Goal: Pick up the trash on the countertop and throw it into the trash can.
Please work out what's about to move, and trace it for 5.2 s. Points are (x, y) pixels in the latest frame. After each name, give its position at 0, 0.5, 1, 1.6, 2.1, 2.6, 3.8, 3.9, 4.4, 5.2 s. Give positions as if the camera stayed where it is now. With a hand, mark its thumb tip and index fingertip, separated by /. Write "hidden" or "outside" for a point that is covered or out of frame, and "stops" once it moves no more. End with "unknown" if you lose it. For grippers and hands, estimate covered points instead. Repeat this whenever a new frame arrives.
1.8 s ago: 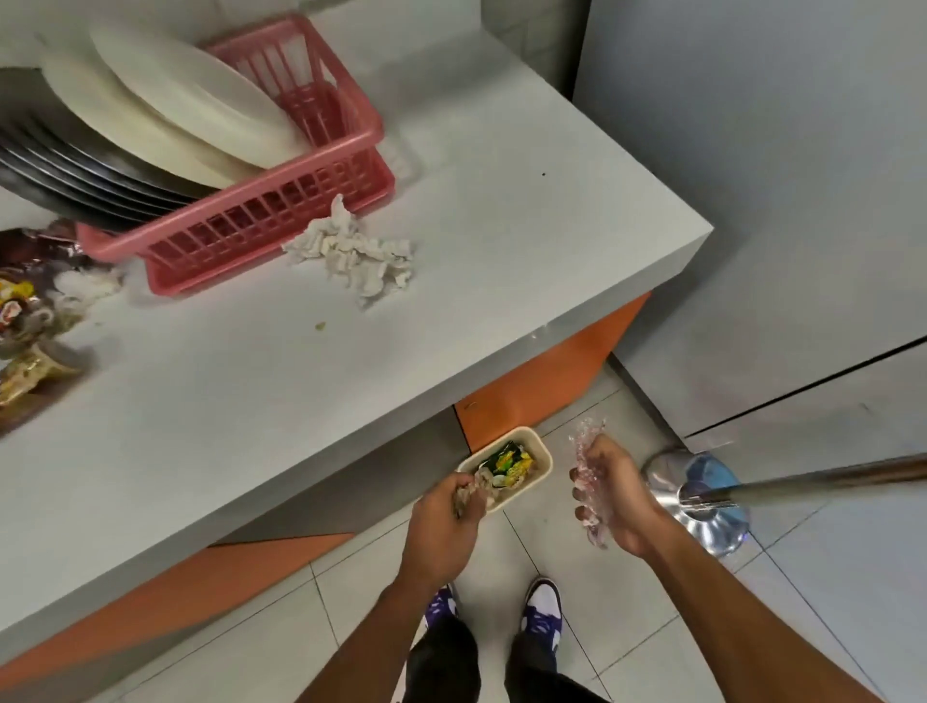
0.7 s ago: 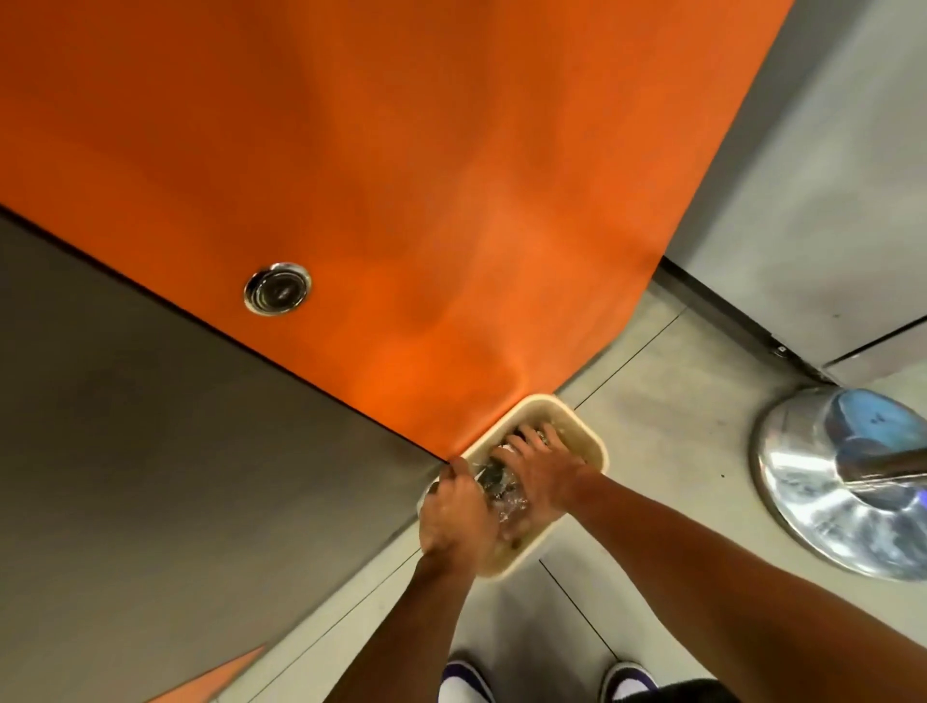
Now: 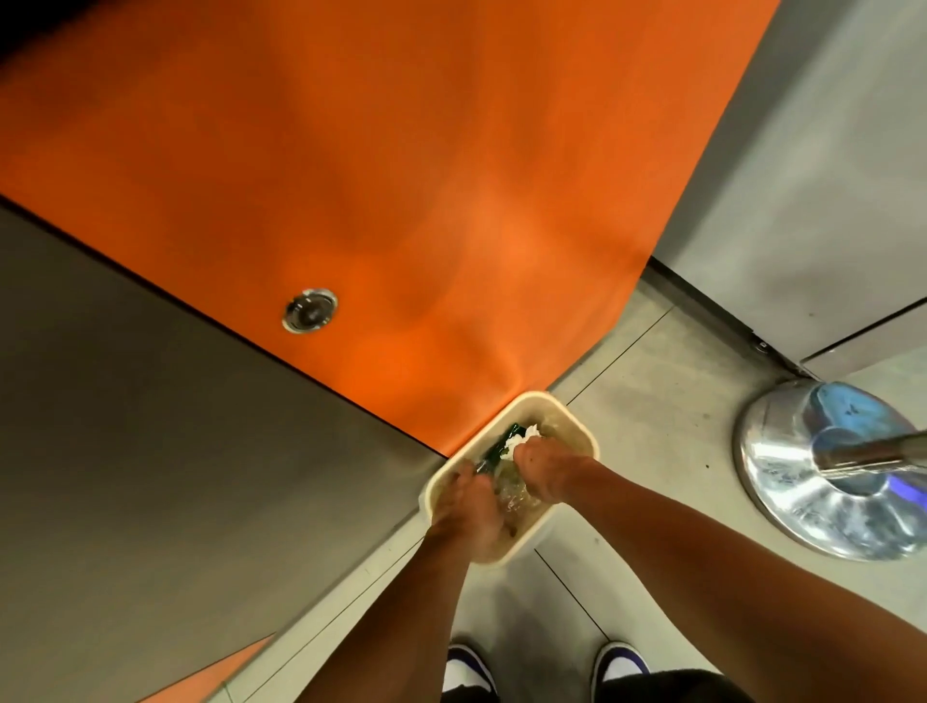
left hand: (508, 511)/(490, 481) (516, 559)/(531, 528) unknown
right hand: (534, 472)/(525, 460) (595, 442)/(547, 441) unknown

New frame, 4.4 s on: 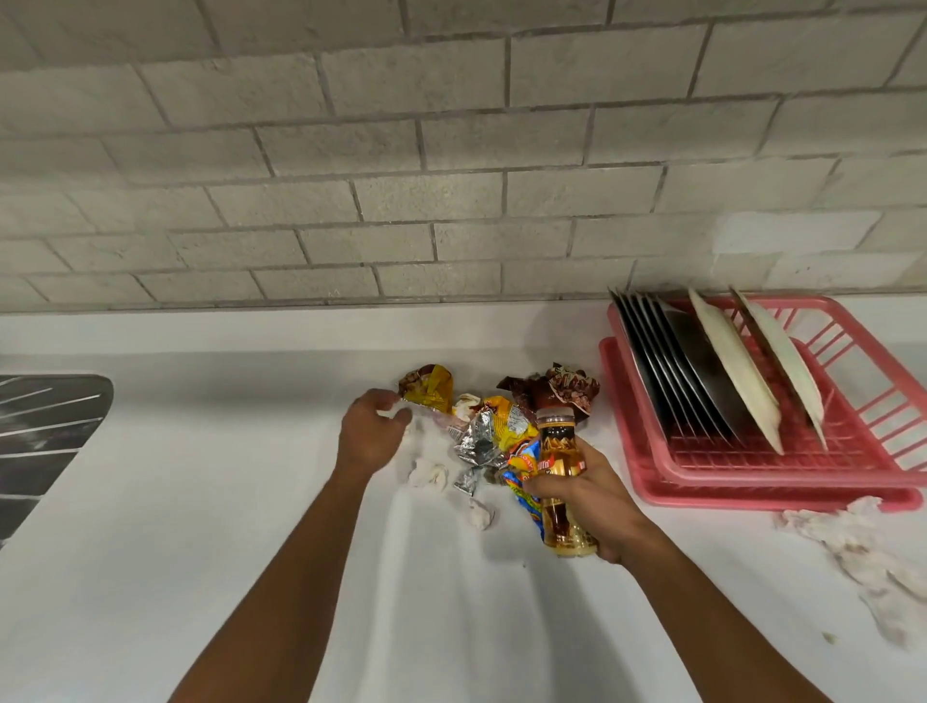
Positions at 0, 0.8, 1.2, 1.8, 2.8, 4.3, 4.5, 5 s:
small brown and gold bottle: (562, 483) (561, 485) (571, 480) (748, 591) outside outside outside outside
blue snack wrapper: (524, 481) (522, 481) (535, 474) (697, 567) outside outside outside outside
yellow snack wrapper: (426, 386) (426, 386) (427, 389) (501, 422) outside outside hidden hidden
left hand: (405, 415)/(399, 402) (387, 375)/(388, 383) (435, 405)/(411, 382) (514, 440)/(510, 406) outside outside outside outside
right hand: (524, 491)/(527, 447) (521, 493)/(523, 444) (533, 486)/(537, 440) (695, 580)/(704, 534) outside outside outside outside

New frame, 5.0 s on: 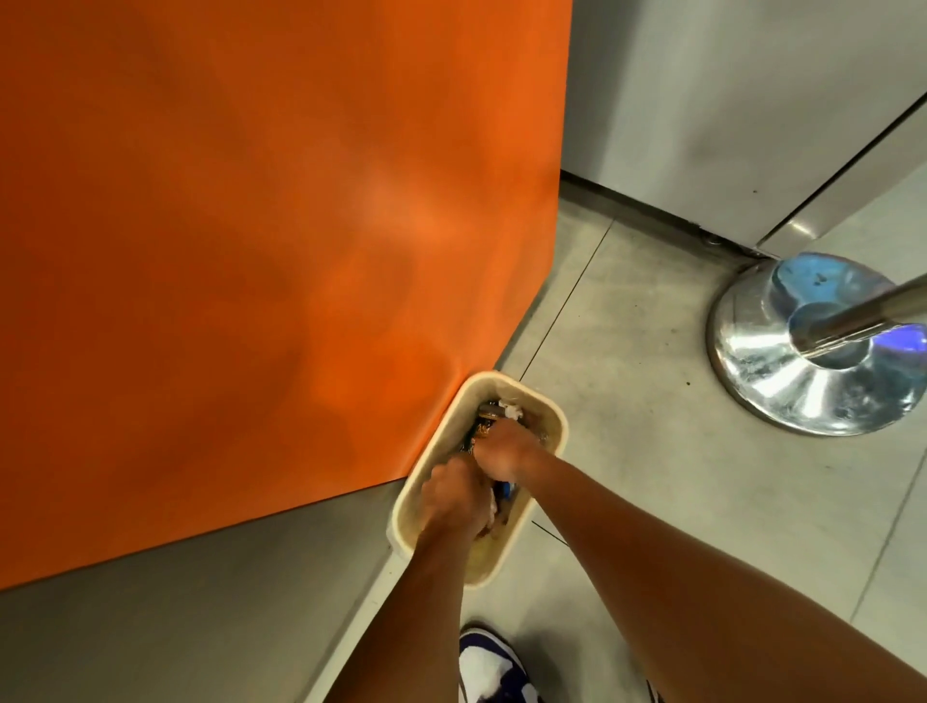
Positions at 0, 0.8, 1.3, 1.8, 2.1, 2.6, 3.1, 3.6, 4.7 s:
small brown and gold bottle: (485, 422) (480, 451) (477, 469) stops

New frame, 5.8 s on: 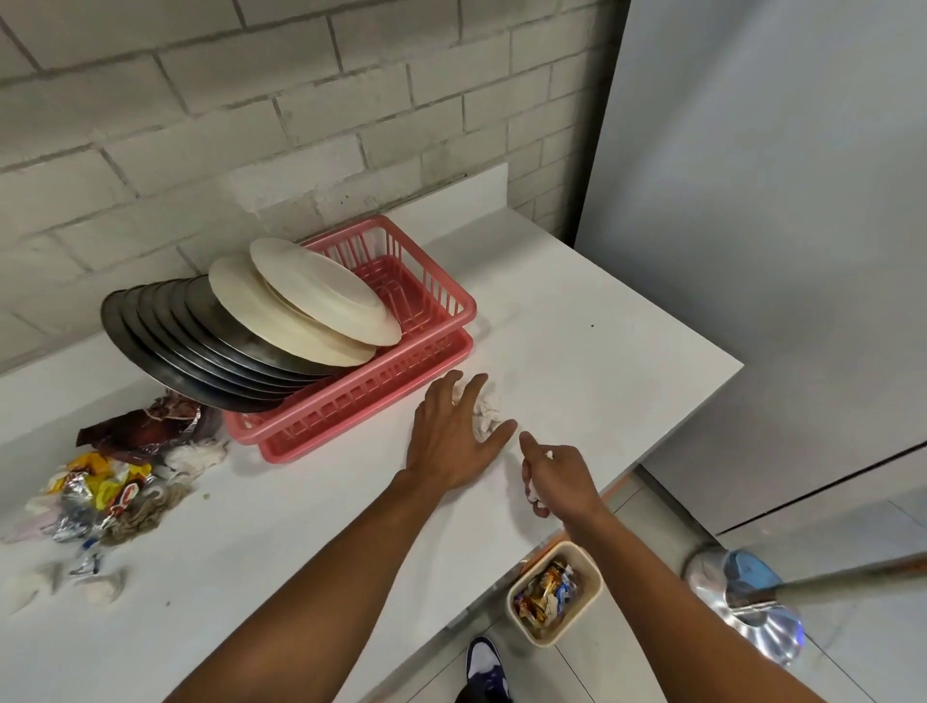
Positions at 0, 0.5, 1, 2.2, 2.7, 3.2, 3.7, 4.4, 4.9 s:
crumpled white tissue: (535, 494) (573, 504) (641, 540) (555, 567) (549, 576) (549, 576) (549, 576) (549, 576) hidden
crumpled white tissue: (481, 410) (497, 427) (524, 482) (542, 591) (543, 603) (543, 603) (543, 603) (543, 603) hidden
left hand: (512, 422)/(483, 376) (503, 425)/(492, 421) (548, 481)/(543, 506) (554, 583)/(547, 592) (564, 600)/(546, 582) (646, 583)/(639, 569) (591, 599)/(588, 577) outside outside
right hand: (525, 430)/(524, 481) (592, 450)/(582, 490) (675, 511)/(683, 537) (561, 563)/(562, 569) (579, 568)/(568, 565) (677, 536)/(663, 536) (623, 519)/(597, 532) (223, 656)/(189, 673) (100, 644)/(95, 616)

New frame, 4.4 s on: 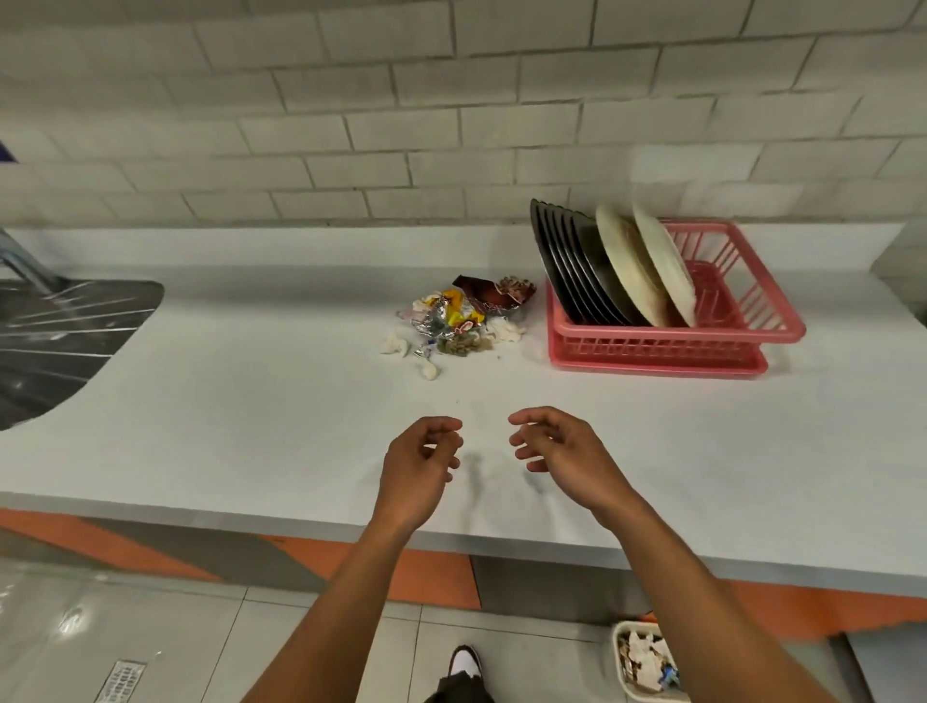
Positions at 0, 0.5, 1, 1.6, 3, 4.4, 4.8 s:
small white tissue ball: (429, 371) (429, 371) (429, 371) (438, 365) (529, 399) hidden hidden
left hand: (448, 440)/(460, 428) (397, 399)/(391, 382) (399, 347)/(387, 327) (385, 345)/(393, 342) (500, 353)/(498, 347) (472, 356)/(485, 358) (499, 302)/(490, 268)
right hand: (527, 430)/(510, 423) (451, 385)/(452, 370) (416, 360)/(430, 351) (434, 367)/(439, 365) (533, 373)/(523, 384) (493, 359)/(475, 373) (489, 360)/(484, 377)

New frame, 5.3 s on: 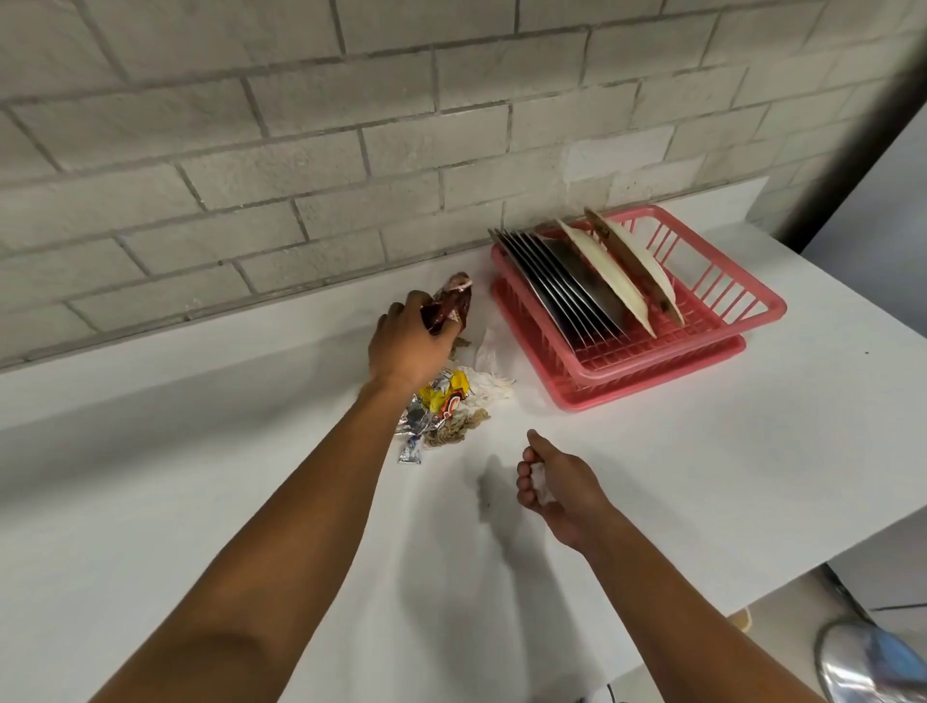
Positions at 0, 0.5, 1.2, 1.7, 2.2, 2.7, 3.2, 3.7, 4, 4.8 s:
dark red snack wrapper: (448, 306) (554, 492) (903, 654) outside (764, 629) (694, 612) (672, 626) (689, 621) (717, 617) hidden
left hand: (453, 318)/(431, 303) (528, 466)/(503, 485) (876, 602)/(848, 591) outside (791, 658)/(761, 615) (708, 635)/(690, 600) (677, 625)/(673, 610) (700, 638)/(689, 601) (725, 630)/(707, 596) outside
right hand: (525, 438)/(528, 462) (563, 456)/(515, 463) outside/(843, 599) outside/(922, 687) (784, 616)/(763, 631) (711, 592)/(710, 592) (684, 615)/(679, 604) (696, 619)/(691, 595) (727, 627)/(722, 599) outside

